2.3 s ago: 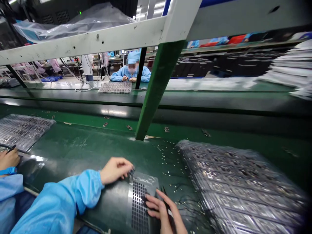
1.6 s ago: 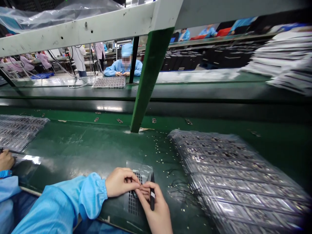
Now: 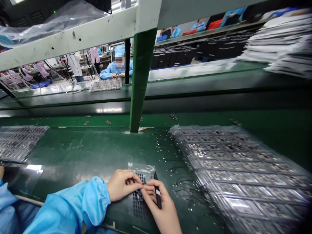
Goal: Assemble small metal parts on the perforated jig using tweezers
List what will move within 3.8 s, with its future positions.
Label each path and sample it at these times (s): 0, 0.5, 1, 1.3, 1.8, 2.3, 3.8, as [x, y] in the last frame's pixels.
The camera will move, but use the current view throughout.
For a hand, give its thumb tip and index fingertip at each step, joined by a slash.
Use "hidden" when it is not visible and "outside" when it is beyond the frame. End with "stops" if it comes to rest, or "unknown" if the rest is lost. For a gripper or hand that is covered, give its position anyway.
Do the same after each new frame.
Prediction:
black tweezers: [157, 190] [157, 191] [159, 191] [160, 191] [160, 194] [160, 196] [157, 192]

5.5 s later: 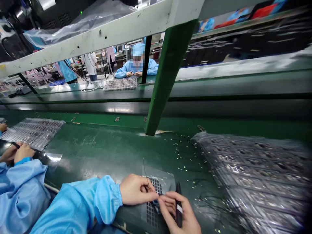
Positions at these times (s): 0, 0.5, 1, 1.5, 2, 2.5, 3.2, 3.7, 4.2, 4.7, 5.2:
black tweezers: [179, 205] [211, 223] [195, 202] [189, 192] [192, 192] [193, 193] [188, 209] [188, 210] [188, 210] [187, 210] [191, 211]
small circuit board with thin wire: [156, 203] [153, 196] [151, 191] [156, 193] [156, 193] [156, 194] [154, 204] [154, 205] [154, 205] [155, 206] [154, 198]
left hand: [157, 197]/[155, 194] [154, 189]/[153, 191] [152, 184]/[149, 188] [157, 188]/[154, 191] [157, 188]/[155, 191] [158, 188]/[156, 191] [158, 195]/[154, 197] [157, 195]/[154, 199] [158, 196]/[155, 199] [159, 198]/[155, 199] [156, 191]/[153, 192]
right hand: [159, 199]/[166, 195] [197, 205]/[186, 195] [179, 188]/[175, 189] [173, 180]/[178, 189] [171, 182]/[177, 190] [178, 182]/[184, 190] [172, 196]/[177, 204] [171, 198]/[176, 206] [171, 197]/[176, 206] [170, 197]/[176, 206] [180, 198]/[176, 198]

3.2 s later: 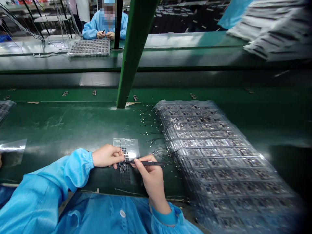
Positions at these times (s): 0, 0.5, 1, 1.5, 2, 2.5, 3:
black tweezers: [145, 163] [145, 164] [145, 164] [145, 164] [147, 164] [137, 159] [141, 159]
left hand: [125, 159]/[122, 161] [124, 159]/[122, 162] [125, 159]/[122, 162] [125, 161]/[123, 162] [123, 157]/[121, 158] [124, 159]/[124, 159] [124, 159]/[126, 155]
right hand: [135, 158]/[138, 162] [134, 159]/[137, 163] [134, 159]/[137, 163] [133, 159]/[137, 163] [140, 158]/[138, 157] [126, 160]/[128, 156] [128, 159]/[132, 155]

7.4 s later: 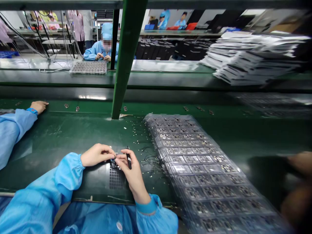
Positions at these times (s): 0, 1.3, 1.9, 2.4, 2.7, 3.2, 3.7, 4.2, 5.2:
black tweezers: [129, 159] [124, 160] [127, 160] [128, 160] [128, 160] [129, 161] [142, 159] [138, 158] [139, 160]
small circuit board with thin wire: [114, 162] [112, 163] [113, 163] [114, 163] [115, 163] [115, 162] [109, 153] [116, 164] [117, 164]
left hand: [115, 156]/[115, 158] [114, 158]/[114, 158] [115, 157]/[114, 159] [114, 157]/[114, 158] [114, 157]/[113, 157] [115, 158]/[115, 158] [110, 149]/[108, 151] [118, 160]/[115, 162] [118, 161]/[115, 162]
right hand: [115, 159]/[120, 152] [113, 161]/[118, 155] [115, 159]/[121, 155] [117, 159]/[122, 155] [117, 158]/[122, 155] [118, 159]/[123, 156] [138, 154]/[132, 151] [128, 153]/[128, 155] [127, 156]/[131, 161]

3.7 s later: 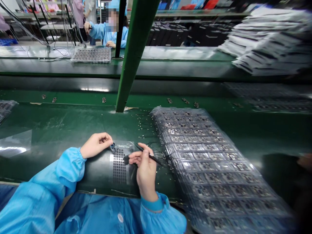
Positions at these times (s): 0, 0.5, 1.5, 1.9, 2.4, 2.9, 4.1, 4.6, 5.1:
black tweezers: [148, 155] [143, 153] [144, 156] [147, 156] [142, 168] [140, 168] [140, 169] [141, 169] [136, 166]
small circuit board with thin wire: [113, 147] [120, 158] [120, 158] [121, 158] [118, 171] [118, 171] [118, 171] [119, 170] [120, 167]
left hand: [114, 143]/[112, 145] [122, 155]/[119, 157] [122, 155]/[119, 157] [123, 155]/[119, 156] [121, 165]/[118, 166] [121, 165]/[118, 166] [122, 166]/[118, 167] [119, 164]/[119, 164] [122, 162]/[120, 163]
right hand: [144, 149]/[138, 146] [133, 148]/[132, 150] [132, 151]/[136, 156] [137, 151]/[140, 155] [133, 163]/[136, 167] [130, 163]/[134, 168] [131, 163]/[135, 168] [131, 163]/[135, 168] [126, 163]/[126, 159]

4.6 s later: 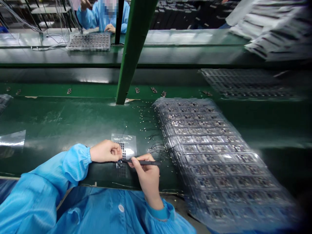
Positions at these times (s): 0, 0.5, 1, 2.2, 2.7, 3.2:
small circuit board with thin wire: [119, 164] [120, 161] [122, 160] [87, 93] hidden hidden
left hand: [119, 158]/[119, 158] [123, 156]/[120, 157] [122, 157]/[123, 155] [93, 93]/[91, 90] [143, 98]/[143, 96] [149, 85]/[147, 82]
right hand: [132, 157]/[136, 161] [127, 157]/[127, 152] [127, 156]/[130, 153] [134, 155]/[131, 148] [129, 156]/[127, 151] [137, 156]/[134, 150]

